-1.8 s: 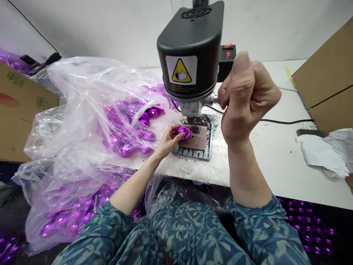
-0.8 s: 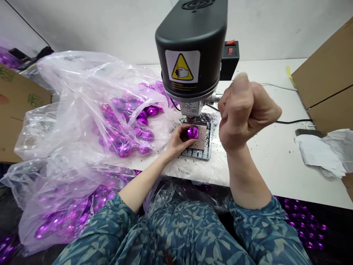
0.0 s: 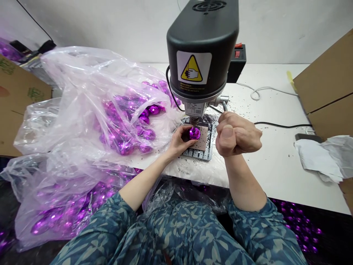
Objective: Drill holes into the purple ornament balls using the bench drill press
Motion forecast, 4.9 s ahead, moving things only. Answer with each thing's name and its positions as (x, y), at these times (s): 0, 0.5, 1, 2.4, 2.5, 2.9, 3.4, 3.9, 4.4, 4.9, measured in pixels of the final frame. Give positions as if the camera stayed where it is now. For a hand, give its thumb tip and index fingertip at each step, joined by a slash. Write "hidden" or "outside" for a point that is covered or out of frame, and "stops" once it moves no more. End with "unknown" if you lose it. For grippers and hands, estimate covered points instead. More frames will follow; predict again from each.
drill press feed lever: (225, 107) (228, 101) (224, 97) (227, 100) (227, 100) (229, 100) (228, 99) (224, 105) (224, 109) (224, 99)
purple ornament ball: hidden hidden hidden (182, 128) (185, 128) (191, 130) (194, 133) (194, 133) (194, 134) (199, 194)
left hand: (198, 140)/(192, 128) (196, 139)/(189, 130) (187, 172)/(191, 169) (181, 126)/(179, 120) (185, 127)/(182, 120) (192, 134)/(188, 124) (198, 140)/(193, 127) (197, 141)/(192, 128) (198, 141)/(192, 128) (198, 206)/(208, 198)
right hand: (224, 126)/(231, 144) (249, 62)/(237, 109) (264, 32)/(239, 91) (267, 39)/(243, 93) (265, 41)/(244, 94) (265, 45)/(242, 91) (259, 52)/(241, 99) (233, 115)/(232, 137) (224, 129)/(226, 143) (271, 20)/(242, 95)

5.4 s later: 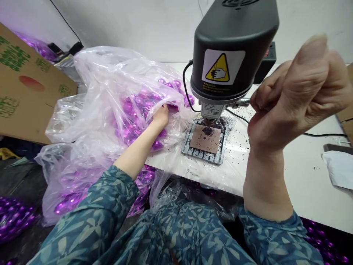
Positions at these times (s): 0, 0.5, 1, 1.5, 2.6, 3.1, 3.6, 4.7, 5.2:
drill press feed lever: (251, 102) (254, 101) (258, 104) (259, 104) (248, 109) (246, 112) (254, 107) (253, 102) (259, 104)
purple ornament ball: hidden (181, 123) (198, 134) (204, 135) (206, 134) (206, 135) (207, 191) hidden hidden
purple ornament ball: hidden (161, 119) (161, 119) (161, 119) (161, 119) (161, 119) (161, 119) (178, 125) (196, 130)
left hand: (167, 109)/(169, 107) (182, 124)/(179, 115) (200, 141)/(198, 128) (206, 141)/(204, 128) (209, 142)/(204, 129) (210, 142)/(204, 129) (208, 196)/(210, 185) (181, 129)/(178, 118) (195, 127)/(191, 121)

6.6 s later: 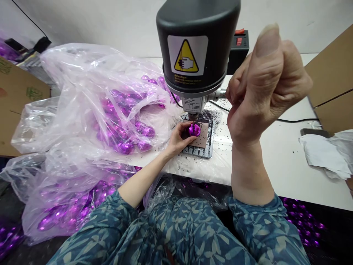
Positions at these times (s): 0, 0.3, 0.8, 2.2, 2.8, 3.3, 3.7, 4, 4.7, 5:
drill press feed lever: (227, 93) (227, 96) (225, 100) (224, 91) (225, 90) (227, 93) (228, 94) (227, 95) (225, 99) (225, 100)
purple ornament ball: hidden hidden hidden hidden hidden (185, 126) (191, 127) (194, 130) stops
left hand: (198, 138)/(191, 125) (198, 137)/(191, 125) (197, 138)/(191, 126) (158, 119)/(163, 115) unknown
right hand: (264, 40)/(225, 80) (245, 81)/(236, 121) (230, 115)/(230, 135) (273, 15)/(245, 83) (271, 26)/(247, 88) (263, 36)/(245, 94) (265, 44)/(236, 91) (262, 48)/(228, 85) (235, 107)/(234, 134) (225, 121)/(230, 139)

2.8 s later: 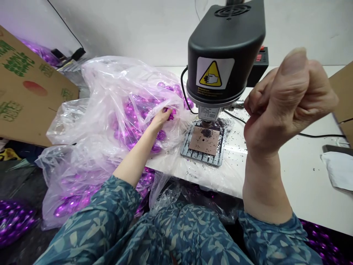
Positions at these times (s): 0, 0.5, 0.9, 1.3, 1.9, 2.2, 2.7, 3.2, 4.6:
drill press feed lever: (245, 105) (247, 108) (248, 109) (247, 109) (243, 111) (242, 113) (240, 117) (247, 110) (248, 108)
purple ornament ball: hidden (196, 132) (202, 134) (205, 137) (205, 137) (205, 137) (205, 138) (205, 168) hidden
right hand: (294, 56)/(267, 104) (287, 65)/(264, 109) (289, 71)/(255, 106) (285, 74)/(247, 99) (255, 121)/(249, 145) (242, 132)/(245, 150) (235, 139)/(239, 154) unknown

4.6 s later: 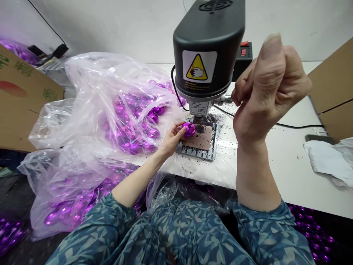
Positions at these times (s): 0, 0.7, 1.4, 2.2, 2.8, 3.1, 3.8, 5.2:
drill press feed lever: (233, 99) (234, 100) (231, 102) (230, 106) (230, 102) (228, 101) (232, 98) (237, 101)
purple ornament ball: (188, 130) (199, 132) (198, 132) (198, 133) (199, 167) (196, 193) hidden hidden
purple ornament ball: hidden hidden hidden hidden hidden hidden (168, 109) (196, 132)
left hand: (188, 127)/(186, 123) (201, 137)/(197, 126) (200, 139)/(196, 128) (201, 139)/(197, 128) (201, 176)/(201, 163) (196, 206)/(201, 198) (167, 115)/(169, 110) (200, 136)/(196, 125)
right hand: (268, 45)/(254, 94) (269, 49)/(244, 87) (242, 103)/(239, 133) (228, 126)/(231, 143) (260, 58)/(246, 107) (257, 59)/(244, 109) (257, 66)/(248, 113) (259, 80)/(245, 116)

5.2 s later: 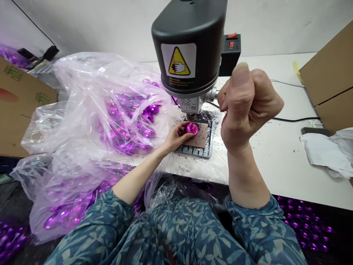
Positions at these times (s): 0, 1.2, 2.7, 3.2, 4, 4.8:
purple ornament ball: hidden hidden hidden (172, 121) (188, 127) (194, 130)
right hand: (235, 70)/(231, 110) (217, 123)/(221, 139) (241, 41)/(230, 97) (240, 42)/(232, 99) (237, 54)/(225, 95) (229, 87)/(231, 124)

